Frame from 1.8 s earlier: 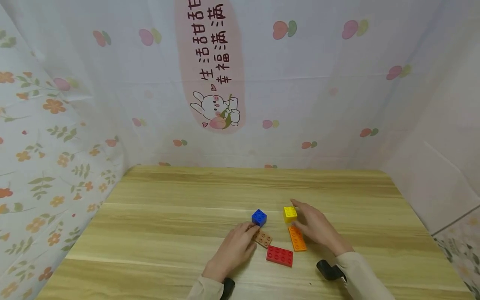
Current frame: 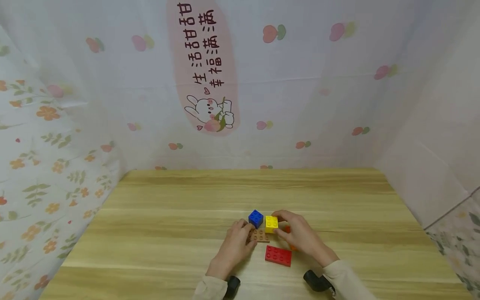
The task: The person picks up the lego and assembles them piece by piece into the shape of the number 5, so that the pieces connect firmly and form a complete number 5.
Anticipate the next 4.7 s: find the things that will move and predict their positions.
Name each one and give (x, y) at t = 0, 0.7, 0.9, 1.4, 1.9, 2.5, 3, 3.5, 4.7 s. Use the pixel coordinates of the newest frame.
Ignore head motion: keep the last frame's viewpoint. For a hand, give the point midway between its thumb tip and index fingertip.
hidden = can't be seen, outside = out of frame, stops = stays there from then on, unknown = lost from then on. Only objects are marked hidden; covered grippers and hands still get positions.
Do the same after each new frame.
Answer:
yellow square lego brick: (271, 223) (265, 229) (265, 230) (264, 230) (264, 231) (264, 231) (265, 228) (266, 219) (268, 217)
tan flat lego plate: (259, 237) (258, 237) (258, 237) (258, 238) (257, 237) (256, 236) (257, 232) (259, 224) (260, 221)
blue square lego brick: (256, 218) (256, 218) (256, 218) (256, 218) (256, 218) (256, 218) (258, 215) (260, 207) (261, 204)
left hand: (258, 236) (258, 236) (258, 236) (261, 232) (263, 232) (263, 233) (265, 229) (268, 222) (269, 218)
right hand: (275, 224) (268, 230) (267, 231) (266, 231) (267, 232) (268, 232) (269, 228) (271, 220) (272, 217)

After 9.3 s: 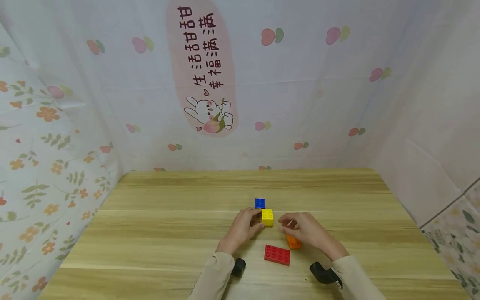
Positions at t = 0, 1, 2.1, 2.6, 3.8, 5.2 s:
red flat lego plate: (277, 255) (277, 255) (275, 238) (270, 221) (263, 212) (263, 212)
right hand: (282, 227) (286, 264) (283, 238) (279, 222) (275, 215) (273, 212)

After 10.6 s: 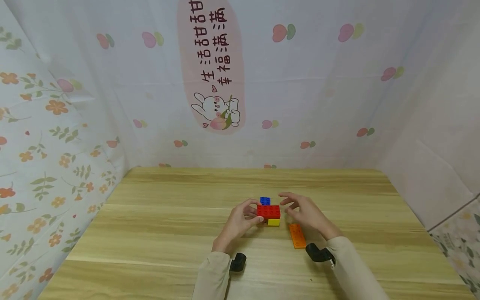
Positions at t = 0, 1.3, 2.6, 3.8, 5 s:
left hand: (266, 213) (266, 212) (258, 196) (261, 202) (262, 203)
right hand: (283, 205) (274, 200) (272, 195) (267, 206) (268, 205)

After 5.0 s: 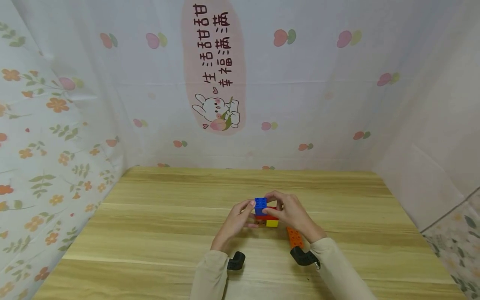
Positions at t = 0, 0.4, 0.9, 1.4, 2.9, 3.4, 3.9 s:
right hand: (266, 206) (267, 207) (267, 207) (266, 207) (296, 211) (300, 230) (299, 239)

